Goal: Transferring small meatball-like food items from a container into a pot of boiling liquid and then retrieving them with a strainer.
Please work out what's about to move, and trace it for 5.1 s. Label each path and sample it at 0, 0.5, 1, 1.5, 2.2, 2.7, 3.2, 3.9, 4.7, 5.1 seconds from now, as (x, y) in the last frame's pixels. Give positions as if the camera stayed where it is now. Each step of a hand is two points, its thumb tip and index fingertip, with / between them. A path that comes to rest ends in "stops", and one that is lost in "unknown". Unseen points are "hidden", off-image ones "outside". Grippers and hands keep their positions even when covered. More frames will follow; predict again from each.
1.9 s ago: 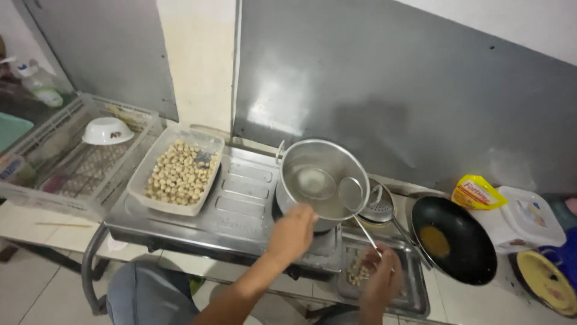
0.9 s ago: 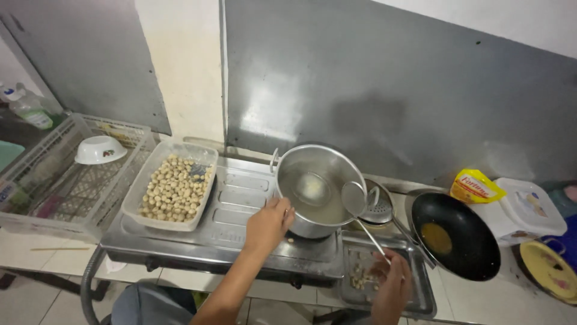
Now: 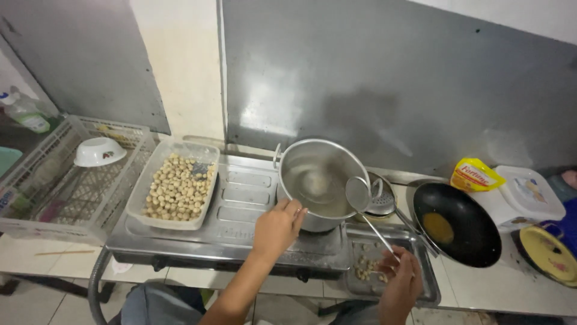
small fine-mesh skimmer with a long handle: (358, 193) (354, 191) (352, 192) (348, 198) (352, 204) (355, 207) (354, 210) (355, 210) (355, 202) (332, 174)
left hand: (306, 210)/(297, 211) (318, 223)/(308, 218) (324, 223)/(317, 220) (331, 224)/(323, 222) (327, 222)/(321, 224) (315, 220)/(309, 217) (309, 214)/(302, 209) (317, 218)/(309, 218) (314, 213)/(304, 215) (316, 216)/(308, 211)
right hand: (409, 254)/(395, 248) (399, 249)/(385, 247) (399, 253)/(384, 249) (400, 257)/(385, 255) (410, 264)/(395, 262) (413, 266)/(398, 265) (412, 266)/(396, 266) (412, 264)/(396, 265) (423, 258)/(405, 256) (363, 188)/(363, 186)

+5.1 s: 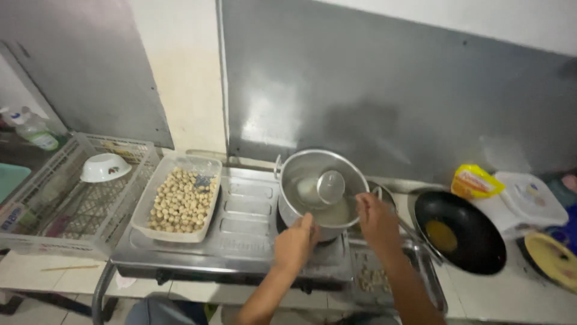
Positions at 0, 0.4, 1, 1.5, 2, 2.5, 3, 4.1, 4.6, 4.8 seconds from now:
small fine-mesh skimmer with a long handle: (331, 186) (332, 178) (319, 178) (318, 182) (312, 183) (317, 181) (321, 180) (324, 178) (323, 178) (316, 184)
left hand: (317, 228)/(309, 223) (313, 223)/(302, 219) (311, 222)/(306, 221) (311, 217)/(304, 221) (311, 216)/(307, 218) (312, 219)/(307, 221) (311, 217)/(306, 220) (311, 219)/(306, 221) stops
right hand: (361, 199)/(361, 197) (340, 180)/(343, 178) (340, 186)/(341, 186) (341, 189)/(342, 190) (337, 201)/(336, 200) (341, 192)/(342, 191) (339, 198)/(338, 197) stops

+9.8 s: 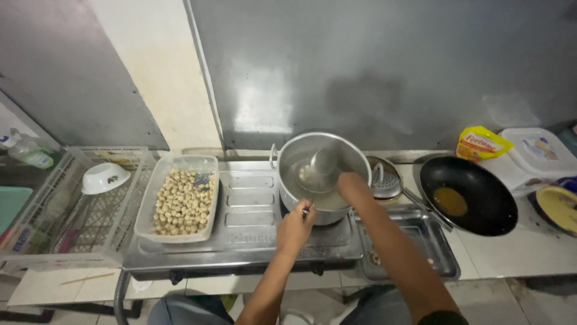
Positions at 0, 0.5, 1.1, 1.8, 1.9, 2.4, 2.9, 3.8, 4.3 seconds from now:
small fine-mesh skimmer with a long handle: (324, 162) (328, 164) (316, 158) (328, 163) (324, 166) (317, 169) (320, 166) (322, 172) (331, 146)
right hand: (341, 187)/(343, 187) (343, 190)/(346, 192) (346, 176)/(351, 178) (348, 181)/(348, 181) (348, 180)/(347, 180) (347, 182)/(347, 181) (345, 184)/(346, 184) (344, 184)/(345, 184) (356, 177)/(357, 178)

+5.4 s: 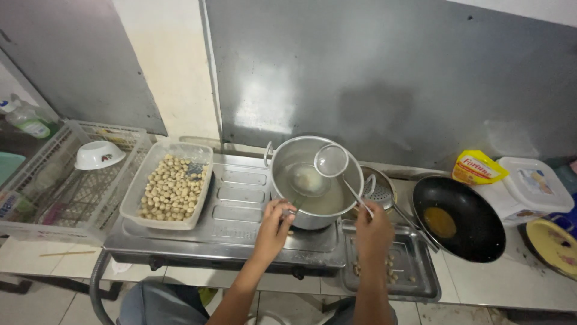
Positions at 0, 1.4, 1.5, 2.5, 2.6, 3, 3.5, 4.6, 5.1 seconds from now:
small fine-mesh skimmer with a long handle: (331, 160) (338, 166) (336, 167) (338, 173) (334, 175) (326, 193) (320, 197) (336, 186) (334, 192)
left hand: (294, 215)/(294, 209) (311, 219)/(301, 222) (311, 220)/(303, 221) (311, 228)/(306, 222) (312, 228)/(308, 222) (314, 228)/(308, 223) (312, 230)/(307, 227) stops
right hand: (362, 208)/(366, 204) (369, 222)/(373, 221) (369, 221)/(373, 220) (368, 226)/(370, 224) (367, 226)/(368, 226) (363, 225)/(362, 226) (346, 225)/(346, 224) (359, 224)/(360, 222) (363, 225)/(362, 225)

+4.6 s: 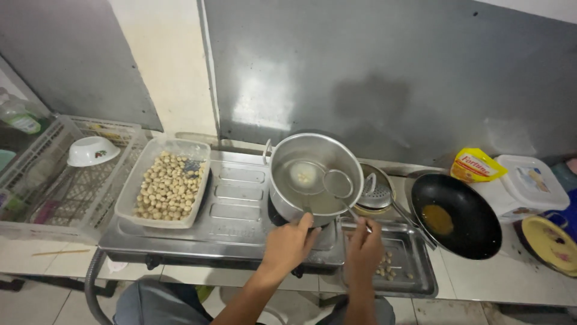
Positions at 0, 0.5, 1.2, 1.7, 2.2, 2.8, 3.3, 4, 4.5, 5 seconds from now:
small fine-mesh skimmer with a long handle: (337, 183) (335, 189) (322, 197) (307, 184) (313, 180) (304, 181) (306, 170) (310, 179) (310, 180) (310, 185)
right hand: (360, 222)/(361, 220) (365, 223)/(363, 223) (346, 185)/(348, 190) (325, 163)/(332, 168) (336, 155)/(340, 159) (318, 166)/(325, 168) (323, 177)/(328, 176) (323, 188)/(331, 187) (326, 187)/(333, 187) (328, 189)/(332, 189)

